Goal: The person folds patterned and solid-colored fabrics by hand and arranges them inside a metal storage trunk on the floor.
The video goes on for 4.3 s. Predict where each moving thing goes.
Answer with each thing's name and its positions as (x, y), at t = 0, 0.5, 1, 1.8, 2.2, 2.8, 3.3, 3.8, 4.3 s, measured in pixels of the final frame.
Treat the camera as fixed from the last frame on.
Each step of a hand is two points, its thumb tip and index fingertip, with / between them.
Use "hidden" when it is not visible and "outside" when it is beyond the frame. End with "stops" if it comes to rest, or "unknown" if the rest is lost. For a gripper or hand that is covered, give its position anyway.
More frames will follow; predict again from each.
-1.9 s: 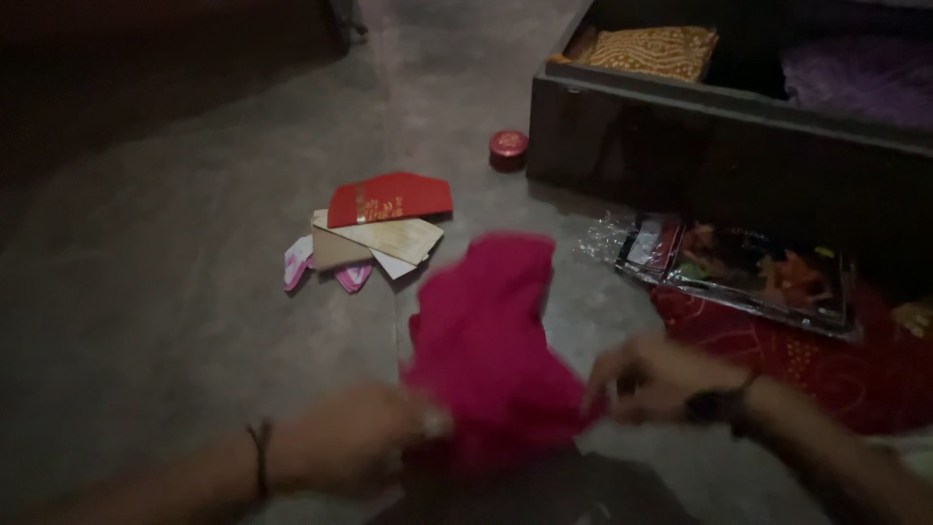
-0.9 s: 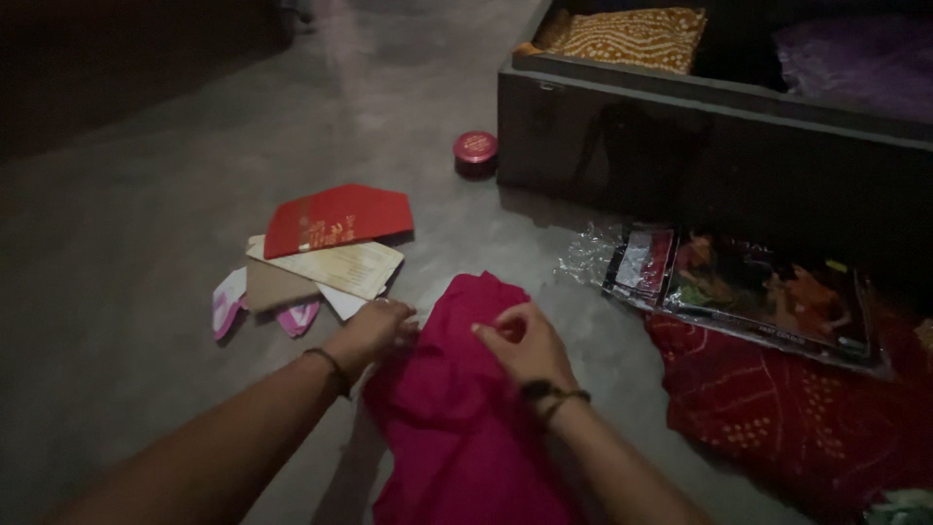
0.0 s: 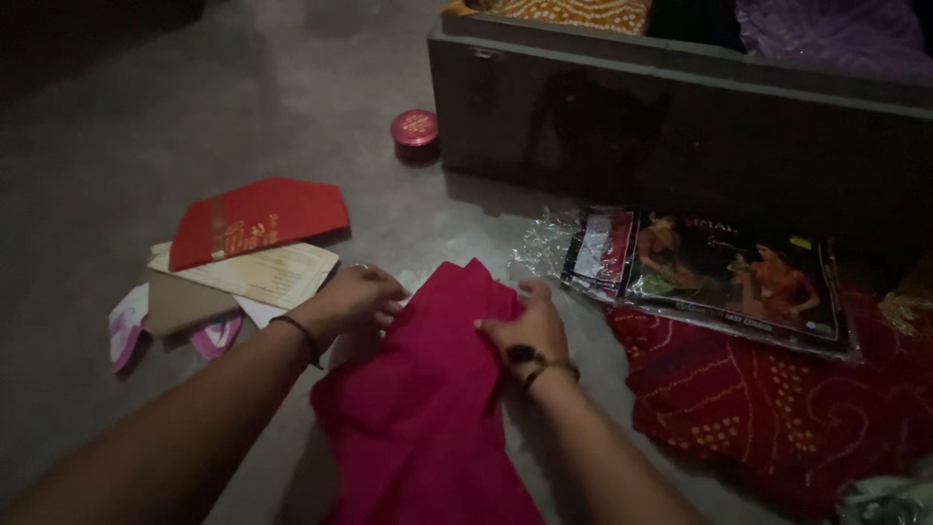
magenta cloth: (426, 401) (411, 405) (401, 463) outside outside (674, 293) (881, 73) outside (697, 39)
left hand: (401, 291)/(403, 289) (357, 363)/(351, 346) (307, 362)/(321, 320) (406, 435)/(418, 378) (414, 466)/(431, 413) (597, 318)/(540, 206) (851, 88)/(722, 75) outside (672, 35)/(623, 44)
right hand: (469, 318)/(510, 293) (439, 342)/(444, 298) outside/(386, 516) outside (452, 491)/(495, 361) (689, 282)/(671, 247) outside/(907, 13) outside (763, 54)/(725, 66)

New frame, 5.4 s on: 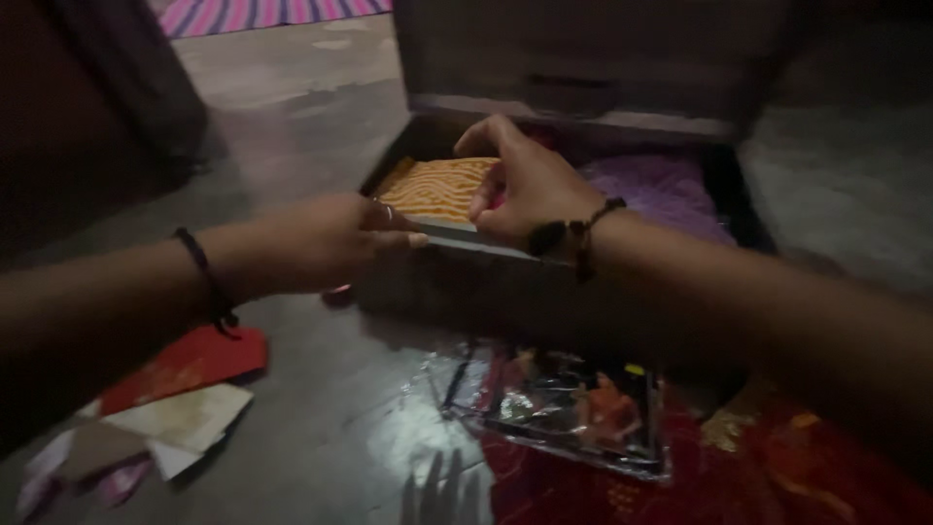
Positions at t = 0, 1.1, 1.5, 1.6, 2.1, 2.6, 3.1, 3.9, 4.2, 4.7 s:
red and orange patterned fabric: (816, 467) (816, 467) outside outside outside outside stops
left hand: (418, 238)/(402, 260) (533, 310)/(543, 318) (783, 312)/(733, 351) (807, 309)/(763, 350) (793, 353)/(761, 382) (534, 372)/(506, 369) (286, 489)/(317, 478) (376, 498)/(365, 466) (344, 411)/(347, 398) (400, 426)/(402, 411)
right hand: (479, 216)/(468, 149) (620, 376)/(589, 359) (892, 449)/(880, 378) (917, 513)/outside outside (689, 439)/(662, 409) (497, 485)/(485, 467) outside/(464, 496) (454, 469)/(448, 398) (462, 410)/(425, 382)

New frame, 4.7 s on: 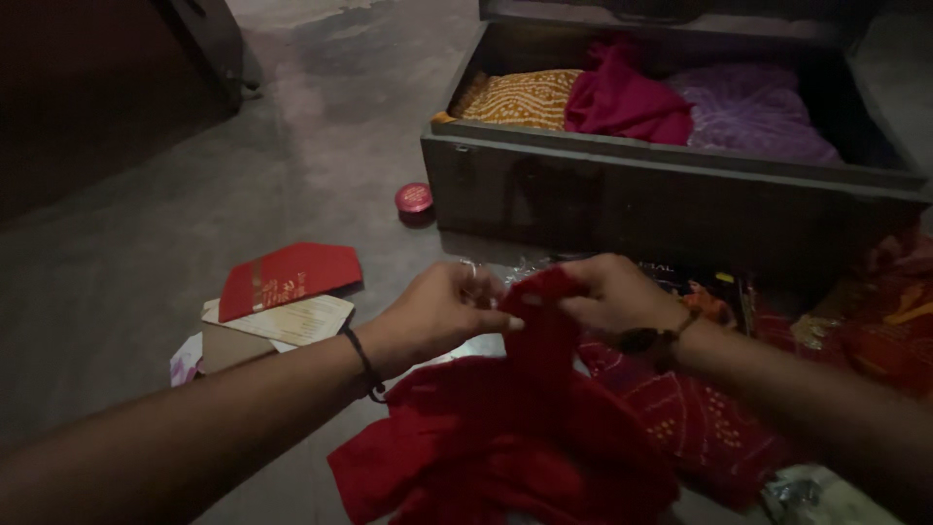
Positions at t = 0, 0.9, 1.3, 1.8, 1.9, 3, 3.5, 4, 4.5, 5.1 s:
red blouse: (510, 423) (527, 420) (550, 419) (512, 430) (505, 423) (469, 299) (488, 268) (479, 356) (476, 368) (494, 358)
left hand: (510, 318)/(504, 308) (504, 266)/(502, 266) (539, 286)/(531, 259) (456, 249)/(438, 255) (460, 248)/(442, 253) (294, 114)/(315, 125) (252, 124)/(258, 132) (327, 214)/(327, 185) (356, 294)/(354, 256) (544, 413)/(565, 401)
right hand: (560, 306)/(523, 282) (547, 287)/(531, 230) (537, 280)/(545, 256) (517, 279)/(516, 243) (511, 269)/(510, 242) (588, 283)/(589, 209) (622, 214)/(605, 186) (580, 306)/(582, 285) (570, 409)/(577, 378) (637, 433)/(626, 420)

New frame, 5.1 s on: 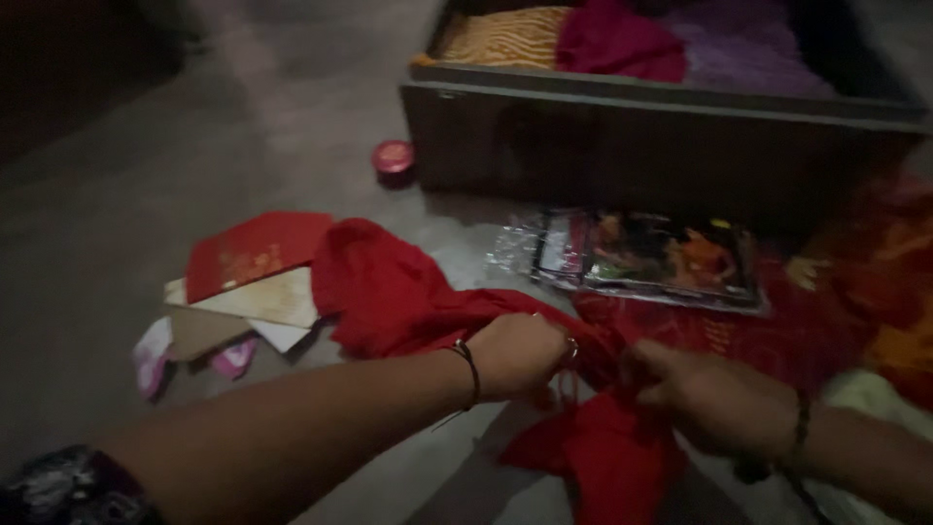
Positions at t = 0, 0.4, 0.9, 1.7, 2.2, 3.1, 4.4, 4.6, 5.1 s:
red blouse: (488, 321) (603, 376) (593, 373) (598, 292) (607, 272) (602, 307) (570, 337) (537, 359) (538, 389)
left hand: (540, 375)/(561, 363) (571, 379)/(584, 362) (643, 318)/(644, 299) (642, 201)/(614, 197) (596, 170)/(593, 167) (519, 256)/(499, 253) (438, 251)/(436, 244) (391, 227)/(395, 222) (422, 174)/(424, 183)
right hand: (637, 391)/(624, 379) (758, 321)/(737, 304) (636, 339)/(635, 317) (772, 247)/(750, 174) (831, 175)/(832, 151) outside/(878, 181) (694, 296)/(690, 271) (668, 389)/(663, 372) (635, 434)/(632, 404)

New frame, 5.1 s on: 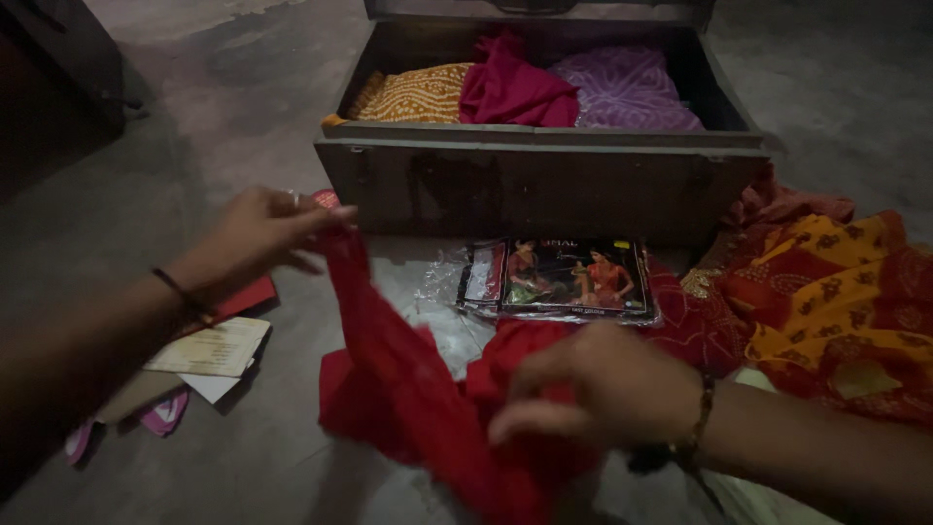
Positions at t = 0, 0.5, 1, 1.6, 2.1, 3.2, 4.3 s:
red blouse: (445, 408) (497, 393) (499, 402) (505, 391) (500, 390) (506, 402) (511, 399)
left hand: (336, 228)/(342, 234) (483, 247)/(484, 260) (498, 278)/(514, 273) (500, 286)/(509, 277) (499, 290)/(512, 288) (505, 294)/(519, 277) (502, 322)/(519, 305)
right hand: (514, 436)/(518, 411) (539, 291)/(521, 276) (516, 301)/(500, 282) (548, 283)/(535, 267) (534, 291)/(525, 275) (540, 312)/(530, 296) (553, 310)/(541, 290)

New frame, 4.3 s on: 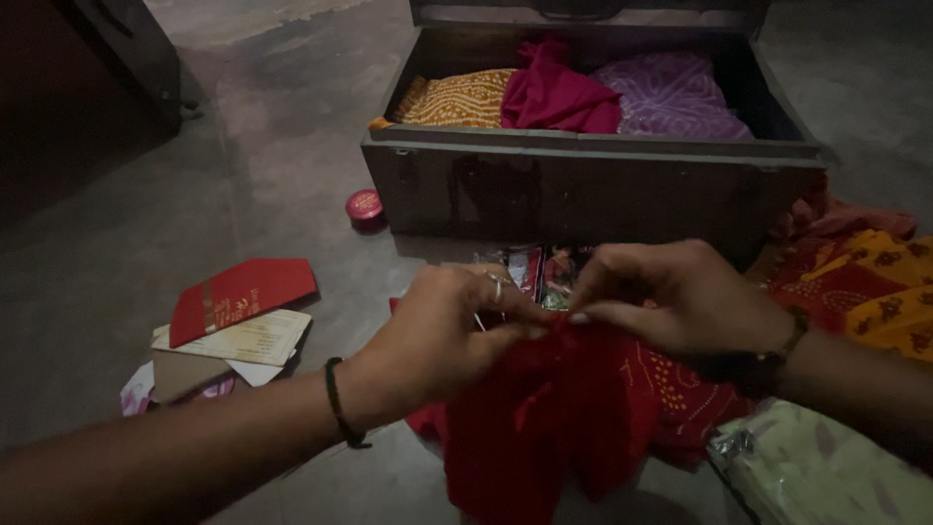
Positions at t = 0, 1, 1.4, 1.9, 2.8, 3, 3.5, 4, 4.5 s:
red blouse: (539, 408) (523, 362) (519, 402) (519, 405) (520, 388) (519, 388) (519, 389) (522, 386) (521, 402)
left hand: (531, 332)/(549, 315) (392, 416)/(400, 405) (431, 414)/(426, 407) (461, 369)/(458, 370) (420, 352)/(422, 355) (409, 354)/(411, 350) (428, 366)/(421, 362) (479, 352)/(487, 341) (525, 349)/(535, 342)
right hand: (582, 321)/(570, 301) (630, 434)/(580, 404) (593, 450)/(568, 435) (577, 392)/(581, 378) (557, 337)/(566, 338) (555, 339)/(563, 338) (553, 343)/(563, 347) (557, 332)/(560, 334) (549, 329)/(538, 336)

